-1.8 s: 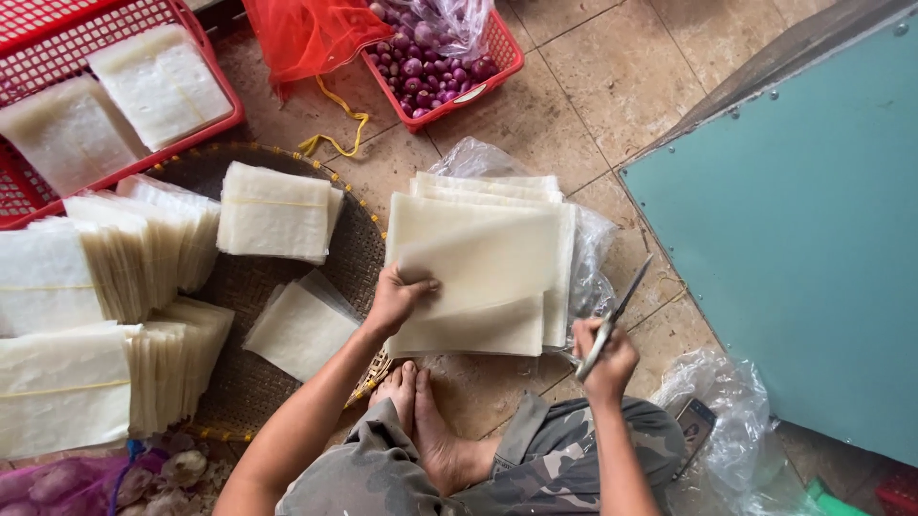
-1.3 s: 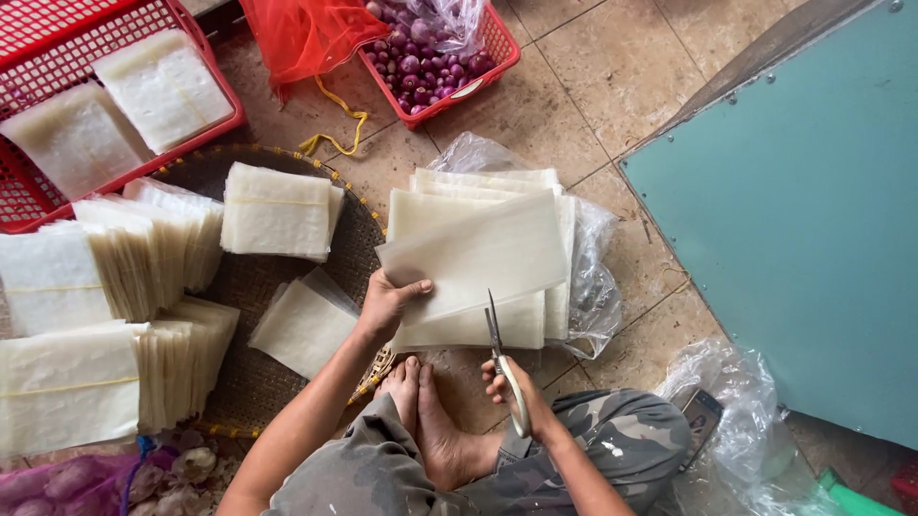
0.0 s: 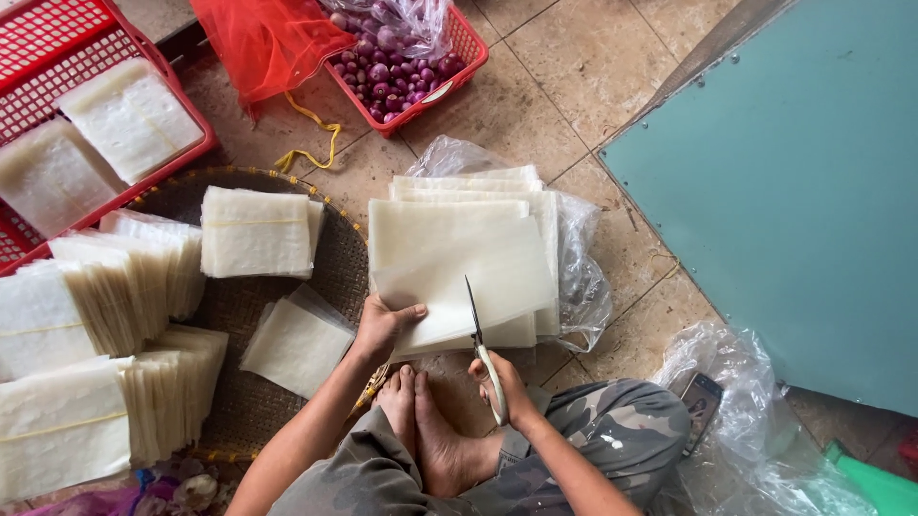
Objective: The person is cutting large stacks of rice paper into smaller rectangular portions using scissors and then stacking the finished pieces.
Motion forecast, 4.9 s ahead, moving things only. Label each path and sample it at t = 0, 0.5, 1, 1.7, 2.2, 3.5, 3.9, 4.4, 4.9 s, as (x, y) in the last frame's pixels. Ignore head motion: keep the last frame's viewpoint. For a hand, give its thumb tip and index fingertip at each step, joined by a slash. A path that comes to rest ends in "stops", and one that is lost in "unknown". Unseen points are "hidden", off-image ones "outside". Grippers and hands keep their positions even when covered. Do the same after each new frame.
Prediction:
scissors: (482, 348) (481, 335) (479, 325) (480, 308) (544, 304) (540, 290) (542, 281) (540, 284) (519, 297)
rice paper portion: (462, 287) (460, 296) (450, 302) (436, 306) (493, 295) (433, 305) (284, 361) (286, 351) (286, 351)
left hand: (421, 312)/(414, 303) (431, 320)/(418, 308) (429, 320)/(415, 306) (430, 318)/(414, 307) (501, 312)/(476, 294) (426, 319)/(411, 299) (273, 380)/(258, 373) (387, 318)/(351, 282) (426, 324)/(392, 282)
right hand: (474, 362)/(472, 377) (477, 333)/(472, 363) (477, 320)/(469, 361) (482, 297)/(476, 338) (511, 307)/(536, 298) (514, 303)/(540, 312) (518, 301)/(545, 306) (518, 307)/(540, 310) (512, 316)/(526, 310)

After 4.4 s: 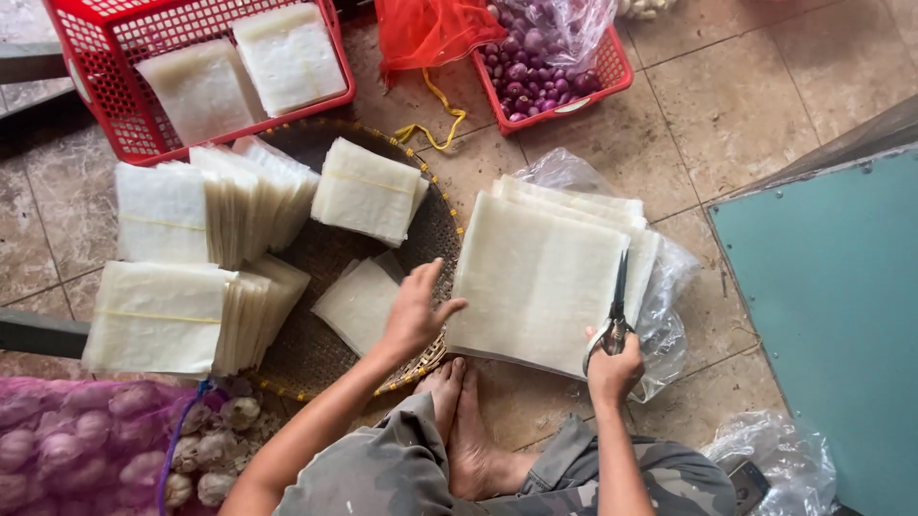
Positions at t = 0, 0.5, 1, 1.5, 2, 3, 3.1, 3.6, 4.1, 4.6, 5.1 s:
scissors: (615, 315) (592, 322) (590, 322) (588, 320) (585, 318) (611, 331) (624, 361) (532, 401) (533, 388) (533, 383) (533, 377)
rice paper sheets: (538, 284) (538, 284) (538, 284) (540, 281) (540, 283) (537, 279) (533, 272) (532, 251) (536, 259) (543, 274) (536, 295)
left hand: (466, 304)/(440, 260) (497, 321)/(477, 271) (488, 310)/(464, 259) (481, 300)/(465, 262) (480, 304)/(475, 267) (487, 300)/(487, 280) (477, 293)/(478, 271) (471, 282)/(470, 264) (477, 291)/(475, 273) (480, 304)/(478, 288) (479, 313)/(478, 298)
right hand: (586, 331)/(608, 341) (580, 338)/(596, 337) (578, 339)/(593, 345) (577, 340)/(593, 342) (578, 338)/(592, 341) (588, 342)/(602, 341) (600, 366)/(601, 366) (538, 408)/(510, 407) (522, 404)/(512, 415) (519, 400)/(508, 409) (522, 382)/(506, 399)

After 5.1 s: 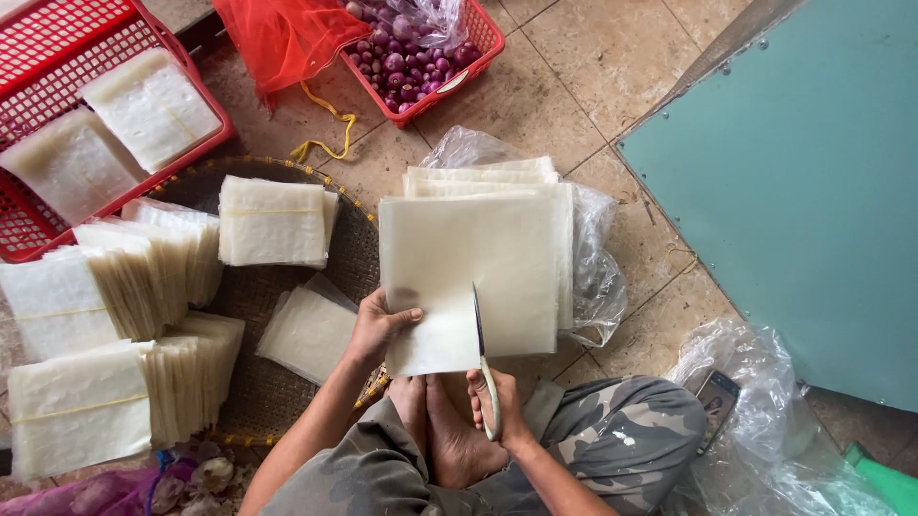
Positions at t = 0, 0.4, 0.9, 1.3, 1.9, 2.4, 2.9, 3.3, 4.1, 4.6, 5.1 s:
scissors: (483, 361) (480, 339) (479, 323) (473, 304) (479, 265) (504, 264) (525, 279) (518, 374) (484, 358) (480, 350) (472, 333)
rice paper sheets: (466, 281) (455, 291) (450, 295) (436, 291) (431, 295) (446, 298) (460, 271) (437, 264) (459, 282) (457, 296) (444, 305)
left hand: (418, 315)/(413, 299) (416, 322)/(409, 306) (420, 322)/(408, 305) (418, 314)/(405, 300) (420, 316)/(409, 300) (431, 322)/(422, 305) (428, 306)/(410, 305) (393, 298)/(392, 288) (414, 310)/(411, 299) (417, 320)/(412, 307) (423, 321)/(410, 310)
right hand: (472, 369)/(465, 390) (483, 342)/(455, 359) (479, 312)/(457, 336) (471, 298)/(462, 331) (474, 248)/(464, 268) (463, 292)/(473, 281) (477, 295)/(488, 298) (522, 387)/(504, 387) (485, 388)/(478, 394) (468, 369)/(473, 387) (467, 336)/(464, 372)

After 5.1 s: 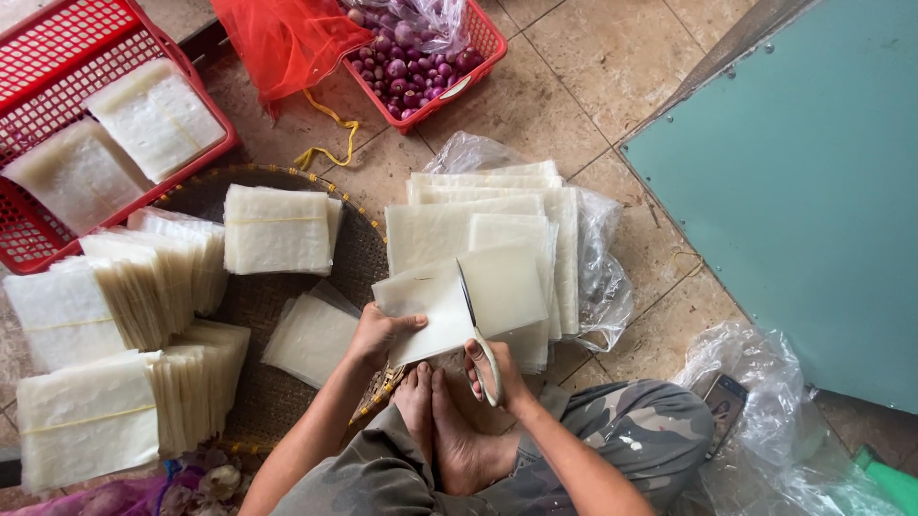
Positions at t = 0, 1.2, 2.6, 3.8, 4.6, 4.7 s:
scissors: (476, 333) (484, 324) (523, 272) (561, 287) (573, 295) (592, 290)
rice paper sheets: (448, 304) (395, 301) (467, 303) (309, 352) stops
left hand: (427, 321)/(414, 310) (397, 313)/(382, 303) (473, 319)/(444, 304) (293, 364)/(268, 367) (481, 332)/(470, 302) (483, 335)/(471, 302)
right hand: (471, 335)/(468, 372) (457, 342)/(470, 354) (498, 301)/(524, 295) (523, 310)/(541, 309) (551, 312)/(571, 311) (560, 311)/(585, 311)

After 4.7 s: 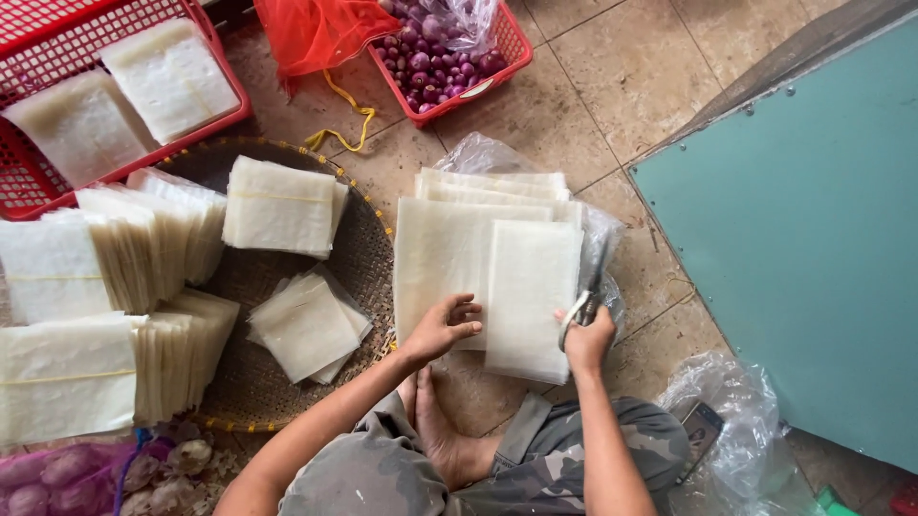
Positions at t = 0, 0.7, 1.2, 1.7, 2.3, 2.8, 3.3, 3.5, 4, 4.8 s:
scissors: (590, 297) (517, 290) (610, 289) (612, 310) (496, 350) (494, 352) (489, 342) (490, 328) (489, 302) (569, 294)
rice paper portion: (532, 301) (494, 279) (514, 283) (476, 262) (480, 264) (478, 270) (473, 285) (475, 291) (461, 294) (503, 288)
left hand: (482, 328)/(471, 296) (459, 283)/(457, 275) (458, 287)/(457, 283) (434, 284)/(429, 277) (430, 289)/(423, 281) (434, 293)/(426, 285) (433, 301)/(422, 293) (441, 308)/(425, 297) (436, 309)/(421, 296) (504, 300)/(485, 287)
right hand: (557, 314)/(581, 316) (533, 289)/(532, 281) (566, 289)/(583, 300) (582, 307)/(584, 322) (493, 370)/(481, 362) (487, 375)/(485, 384) (483, 364)/(476, 365) (481, 329)/(475, 361) (492, 293)/(473, 338) (532, 305)/(556, 304)

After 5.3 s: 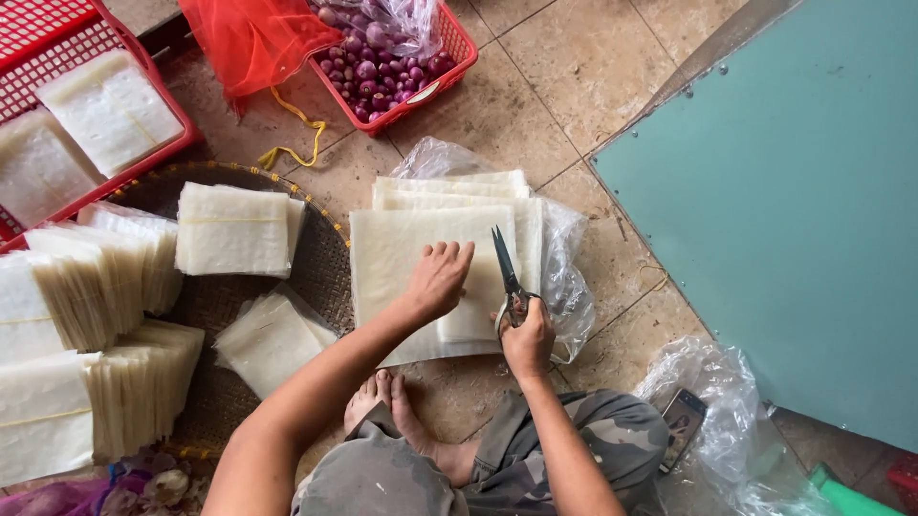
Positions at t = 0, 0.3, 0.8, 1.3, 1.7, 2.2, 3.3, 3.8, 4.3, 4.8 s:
scissors: (514, 290) (513, 288) (533, 282) (526, 286) (500, 292) (498, 293) (444, 379) (445, 374) (444, 372) (444, 363)
rice paper portion: (472, 297) (469, 303) (274, 346) (254, 354) stops
rice paper sheets: (430, 284) (430, 284) (430, 284) (430, 284) (428, 279) (430, 280) (406, 253) (410, 253) (420, 269) (427, 287)
left hand: (457, 292)/(467, 247) (453, 303)/(451, 275) (248, 357)/(236, 337) (341, 312)/(312, 288) (397, 318)/(390, 300) (392, 311)/(379, 292) (358, 298)/(348, 280) (363, 299)/(354, 278) (371, 310)/(364, 288) (380, 322)/(373, 295)
right hand: (488, 316)/(517, 310) (484, 316)/(517, 312) (503, 301)/(533, 309) (502, 307)/(528, 308) (498, 315)/(507, 314) (502, 307)/(505, 314) (440, 399)/(430, 394) (438, 395)/(434, 406) (434, 391)/(430, 402) (432, 371)/(433, 398)

